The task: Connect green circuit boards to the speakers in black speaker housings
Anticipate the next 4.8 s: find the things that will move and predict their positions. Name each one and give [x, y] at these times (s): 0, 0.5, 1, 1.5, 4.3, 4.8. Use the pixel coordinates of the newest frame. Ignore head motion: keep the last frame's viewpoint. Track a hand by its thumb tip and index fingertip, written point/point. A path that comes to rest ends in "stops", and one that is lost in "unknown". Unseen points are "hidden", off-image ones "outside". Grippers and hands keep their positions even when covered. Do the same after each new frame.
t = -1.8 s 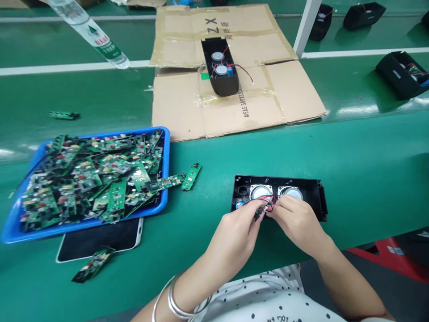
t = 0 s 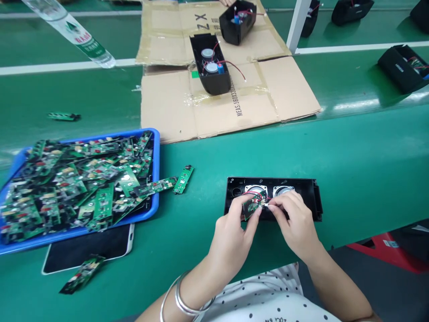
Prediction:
green circuit board: [253, 205] [256, 205] [255, 209] [258, 212] hidden hidden
black speaker housing: [209, 63] [209, 63] [209, 63] [209, 63] [256, 197] [261, 200]
left hand: [256, 209]/[254, 198] [258, 209]/[262, 193] [258, 212]/[267, 202] [257, 214]/[268, 213] [202, 237]/[209, 226] [97, 87]/[90, 79]
right hand: [274, 204]/[271, 209] [273, 209]/[267, 212] [270, 210]/[267, 214] [268, 211]/[266, 204] [259, 211]/[265, 214] unknown

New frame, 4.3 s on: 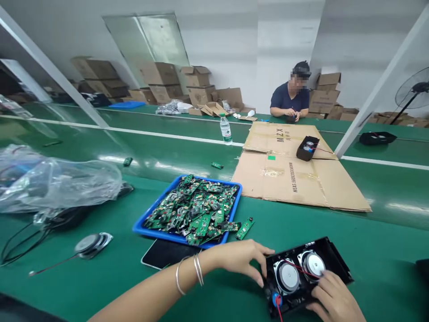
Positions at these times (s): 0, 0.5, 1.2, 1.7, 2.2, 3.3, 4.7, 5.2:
black speaker housing: [305, 276] [308, 283] [314, 298] [318, 303] [311, 300] [277, 292] [294, 283] [311, 286]
green circuit board: [217, 165] [217, 165] [244, 168] [225, 244] [216, 271] [229, 281] [249, 291] [280, 311]
left hand: [263, 291]/[268, 282] [235, 162]/[233, 158] [245, 168]/[243, 168] [212, 247]/[215, 244] [216, 258]/[216, 248] [230, 282]/[234, 259] [254, 295]/[256, 283] [288, 313]/[281, 308]

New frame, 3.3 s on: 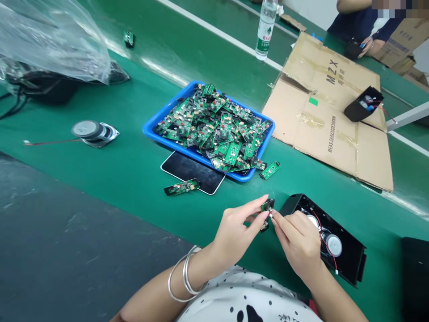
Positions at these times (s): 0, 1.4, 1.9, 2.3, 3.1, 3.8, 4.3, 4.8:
black speaker housing: [325, 239] [334, 233] [328, 233] stops
green circuit board: [266, 213] [286, 223] [309, 241] [321, 230] [326, 231] [317, 228] [328, 228] [327, 231]
left hand: [267, 214]/[271, 196] [288, 229]/[287, 220] [313, 248]/[304, 242] [320, 236]/[317, 231] [320, 233]/[324, 232] [316, 232]/[313, 224] [325, 230]/[324, 221] [325, 235]/[327, 229]
right hand: [276, 221]/[269, 213] [325, 229]/[319, 212] [335, 262]/[325, 259] [326, 240]/[317, 247] [322, 236]/[316, 237] [322, 229]/[317, 224] [336, 243]/[329, 243] [330, 242]/[323, 245]

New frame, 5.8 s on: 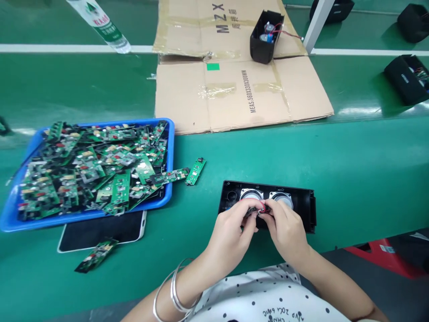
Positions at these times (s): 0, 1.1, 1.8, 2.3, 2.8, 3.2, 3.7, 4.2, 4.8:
black speaker housing: [268, 206] [363, 176] [368, 179] [373, 183] stops
black speaker housing: hidden outside [221, 38] [234, 133] [263, 203] [271, 211] stops
green circuit board: [195, 172] [195, 172] [195, 172] [194, 173] [193, 174] [213, 174] [200, 209] [192, 236] [198, 242]
left hand: [255, 214]/[264, 212] [252, 121]/[251, 119] [224, 73]/[215, 68] [224, 167]/[224, 170] [195, 191]/[206, 185] [208, 189]/[217, 186] [189, 220]/[195, 201] [182, 260]/[193, 222] [196, 269]/[200, 233]
right hand: [264, 213]/[261, 207] [356, 185]/[374, 180] unknown

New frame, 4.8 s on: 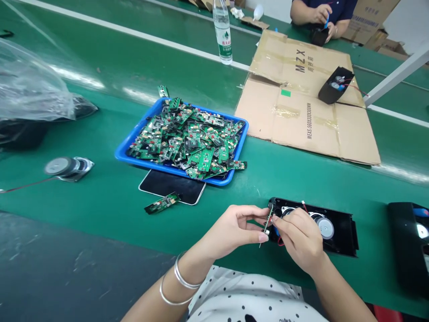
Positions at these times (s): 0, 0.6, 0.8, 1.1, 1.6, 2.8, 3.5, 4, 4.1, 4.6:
green circuit board: [267, 224] [273, 227] [271, 229] [273, 233] [278, 231] [281, 279] [293, 227] stops
left hand: [270, 244]/[271, 218] [274, 248]/[277, 226] [271, 254]/[276, 230] [274, 255]/[281, 234] [280, 253]/[286, 231] [292, 282]/[288, 260] [301, 231]/[311, 222] [298, 229]/[313, 223] [297, 229]/[313, 225] [297, 227]/[311, 226]
right hand: [281, 225]/[270, 222] [286, 233]/[275, 224] [287, 237]/[276, 232] [291, 247]/[280, 241] [291, 235]/[282, 234] [320, 252]/[312, 255] [310, 231]/[302, 236] [308, 230]/[303, 238] [307, 228]/[303, 232] [305, 228]/[302, 231]

